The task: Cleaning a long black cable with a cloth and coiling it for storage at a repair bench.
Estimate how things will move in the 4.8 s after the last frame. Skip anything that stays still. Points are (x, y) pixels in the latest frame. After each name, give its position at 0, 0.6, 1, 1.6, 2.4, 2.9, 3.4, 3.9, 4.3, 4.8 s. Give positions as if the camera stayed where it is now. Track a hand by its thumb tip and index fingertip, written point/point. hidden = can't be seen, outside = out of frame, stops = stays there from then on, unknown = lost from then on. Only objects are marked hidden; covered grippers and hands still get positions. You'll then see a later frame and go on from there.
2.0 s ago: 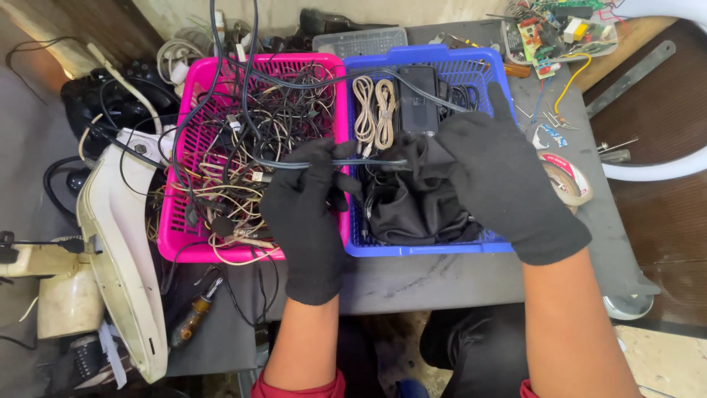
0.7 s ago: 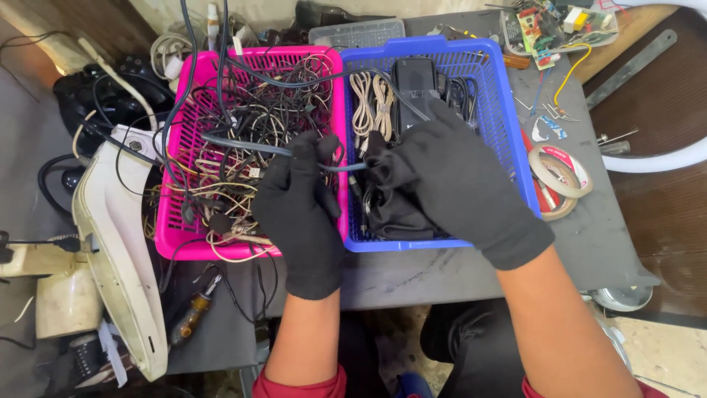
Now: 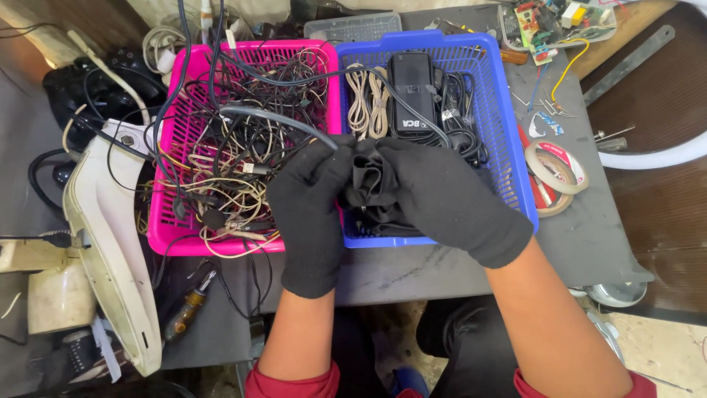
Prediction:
long black cable: (309, 130) (284, 136) (284, 139) (310, 130) (259, 148) (297, 147) (298, 146) (303, 144) (304, 140) (314, 137)
black cloth: (373, 186) (375, 190) (389, 176) (392, 185) (404, 184) (413, 175) (448, 155) (409, 172) (408, 181) (393, 182)
left hand: (349, 152)/(354, 142) (313, 145)/(331, 143) (314, 145)/(333, 150) (348, 148)/(356, 140) (282, 139)/(308, 139) (340, 148)/(359, 140) (329, 147)/(345, 138) (337, 147)/(356, 135) (340, 148)/(358, 141) (351, 153)/(372, 159)
right hand: (384, 186)/(364, 169) (387, 169)/(382, 157) (406, 171)/(388, 125) (381, 182)/(372, 163) (405, 176)/(410, 177) (422, 151)/(420, 136) (499, 95)/(469, 131) (407, 157)/(404, 140) (421, 156)/(422, 180) (386, 186)/(432, 186)

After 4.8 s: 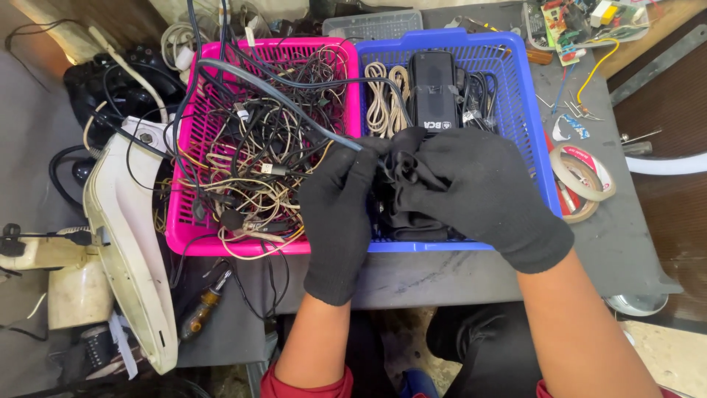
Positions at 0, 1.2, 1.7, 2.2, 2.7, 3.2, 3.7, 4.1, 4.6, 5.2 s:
long black cable: (329, 135) (315, 137) (316, 134) (325, 138) (319, 134) (285, 144) (303, 138) (272, 147) (295, 151) (284, 147)
black cloth: (409, 182) (401, 181) (398, 182) (401, 180) (397, 180) (469, 154) (401, 156) (419, 163) (416, 169) (427, 172)
left hand: (367, 152)/(388, 158) (353, 145)/(379, 141) (355, 144)/(377, 134) (365, 145)/(377, 173) (355, 141)/(384, 136) (309, 142)/(335, 132) (334, 138)/(358, 133) (291, 145)/(310, 127) (273, 153)/(290, 133) (307, 148)/(306, 127)
right hand: (401, 186)/(449, 188) (391, 160)/(414, 173) (384, 152)/(414, 169) (382, 149)/(399, 154) (381, 165)/(421, 173) (552, 74)/(534, 121) (424, 143)/(416, 154) (488, 120)/(459, 127) (434, 164)/(457, 167) (441, 150)/(435, 105)

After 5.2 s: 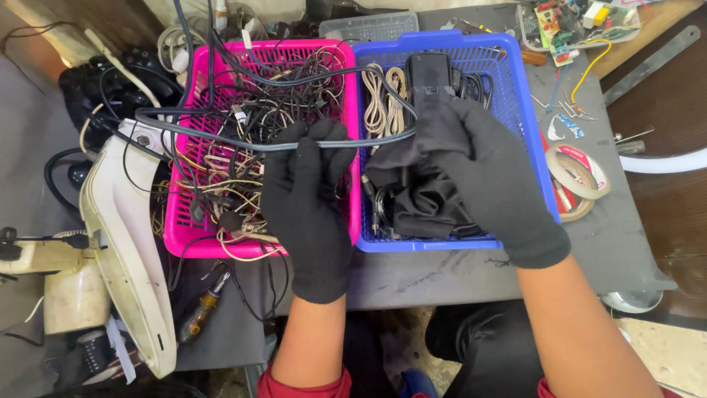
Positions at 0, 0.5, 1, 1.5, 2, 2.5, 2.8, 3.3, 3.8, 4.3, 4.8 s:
long black cable: (282, 147) (302, 143) (311, 137) (309, 141) (312, 142) (307, 142) (310, 135) (315, 138) (324, 138) (323, 134) (329, 138)
black cloth: (424, 171) (394, 162) (405, 172) (406, 171) (391, 170) (392, 171) (399, 189) (390, 172) (390, 178) (389, 176) (395, 181)
left hand: (304, 148)/(303, 127) (350, 146)/(345, 131) (357, 146)/(360, 133) (354, 147)/(357, 134) (355, 149)/(356, 135) (346, 152)/(351, 138) (348, 151)/(354, 137) (354, 156)/(370, 147) (364, 158)/(377, 152) (363, 157)/(373, 150) (365, 159)/(376, 145)
right hand: (437, 150)/(431, 105) (386, 147)/(389, 132) (385, 149)/(401, 145) (412, 153)/(408, 142) (375, 153)/(384, 145) (390, 160)/(382, 141) (408, 183)/(400, 172) (389, 178)/(388, 151) (389, 179)/(402, 167) (389, 178)/(391, 161) (397, 181)/(399, 162)

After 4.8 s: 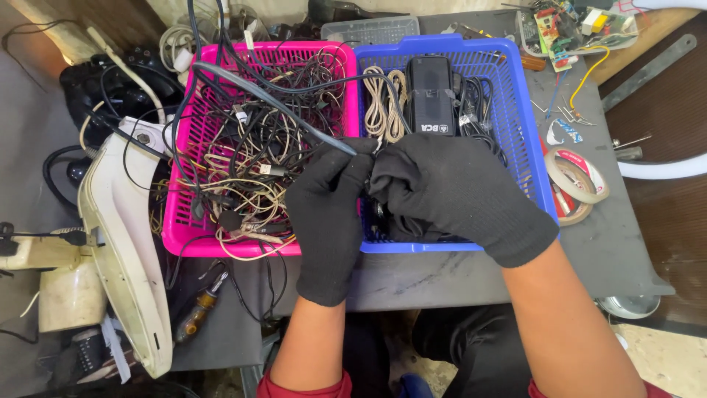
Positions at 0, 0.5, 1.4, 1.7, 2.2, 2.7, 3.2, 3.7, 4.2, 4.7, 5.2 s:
long black cable: (328, 139) (307, 136) (294, 158) (295, 165) (298, 165) (307, 169) (305, 168) (300, 167) (299, 171) (296, 169) (295, 165)
black cloth: (393, 182) (396, 186) (402, 186) (402, 181) (405, 176) (405, 179) (396, 180) (397, 177) (396, 181) (404, 182) (416, 169)
left hand: (364, 160)/(374, 146) (337, 149)/(349, 133) (341, 152)/(338, 145) (350, 149)/(345, 143) (353, 146)/(354, 144) (362, 156)/(356, 154) (356, 153)/(351, 149) (350, 150)/(349, 146) (349, 151)/(354, 151) (350, 152)/(361, 157) (341, 146)/(352, 152)
right hand: (395, 182)/(397, 164) (407, 185)/(417, 159) (435, 184)/(420, 146) (416, 142)/(396, 151) (424, 141)/(404, 137) (421, 140)/(397, 143) (379, 157)/(372, 139) (413, 143)/(389, 122) (399, 147)/(383, 137) (424, 132)/(388, 139) (453, 104)/(422, 88)

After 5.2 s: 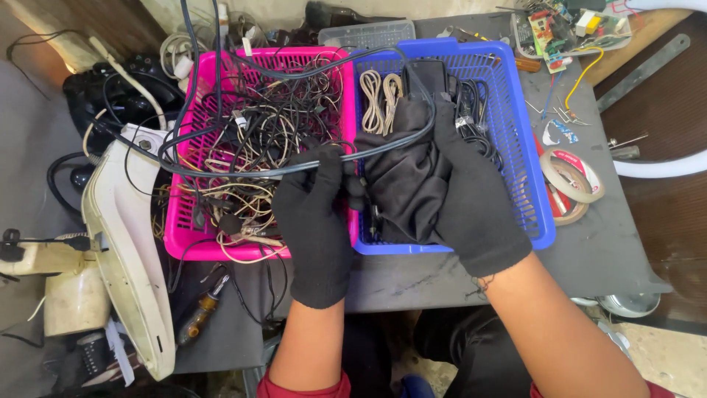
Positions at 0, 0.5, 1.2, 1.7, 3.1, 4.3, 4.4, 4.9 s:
long black cable: (287, 169) (320, 146) (418, 166) (405, 158) (397, 159) (405, 150) (405, 151) (400, 158)
black cloth: (407, 171) (437, 169) (447, 166) (455, 158) (411, 180) (400, 188) (400, 188) (409, 180)
left hand: (332, 150)/(343, 156) (358, 159)/(386, 189) (404, 177)/(402, 181) (375, 167)/(378, 175) (384, 160)/(382, 171) (374, 160)/(378, 173) (375, 160)/(379, 174) (381, 159)/(387, 170)
right hand: (441, 107)/(411, 92) (502, 92)/(451, 107) (487, 102)/(458, 94) (527, 91)/(485, 106) (405, 141)/(406, 164) (395, 142)/(395, 160) (395, 140)/(393, 161) (407, 138)/(397, 150)

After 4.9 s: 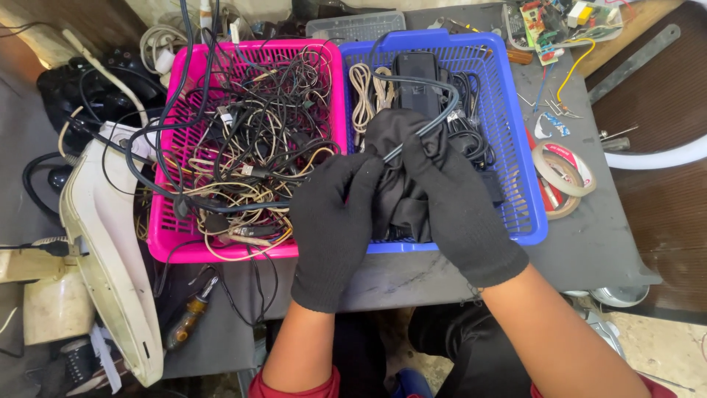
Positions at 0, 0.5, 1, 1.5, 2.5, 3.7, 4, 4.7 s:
long black cable: (393, 154) (406, 139) (403, 142) (403, 136) (404, 139) (397, 150) (401, 153) (416, 154)
black cloth: (402, 177) (397, 179) (395, 181) (391, 177) (393, 172) (412, 171) (411, 174) (432, 162)
left hand: (374, 155)/(379, 166) (369, 163)/(377, 167) (369, 161)/(379, 164) (368, 159)/(376, 166) (368, 149)/(372, 178) (373, 151)/(376, 176) (387, 166)/(382, 196) (395, 158)/(390, 200)
right hand: (400, 133)/(390, 146) (389, 142)/(377, 156) (384, 147)/(376, 171) (386, 142)/(370, 148) (385, 145)/(385, 158) (403, 122)/(411, 131) (405, 118)/(409, 124) (452, 121)/(451, 151)

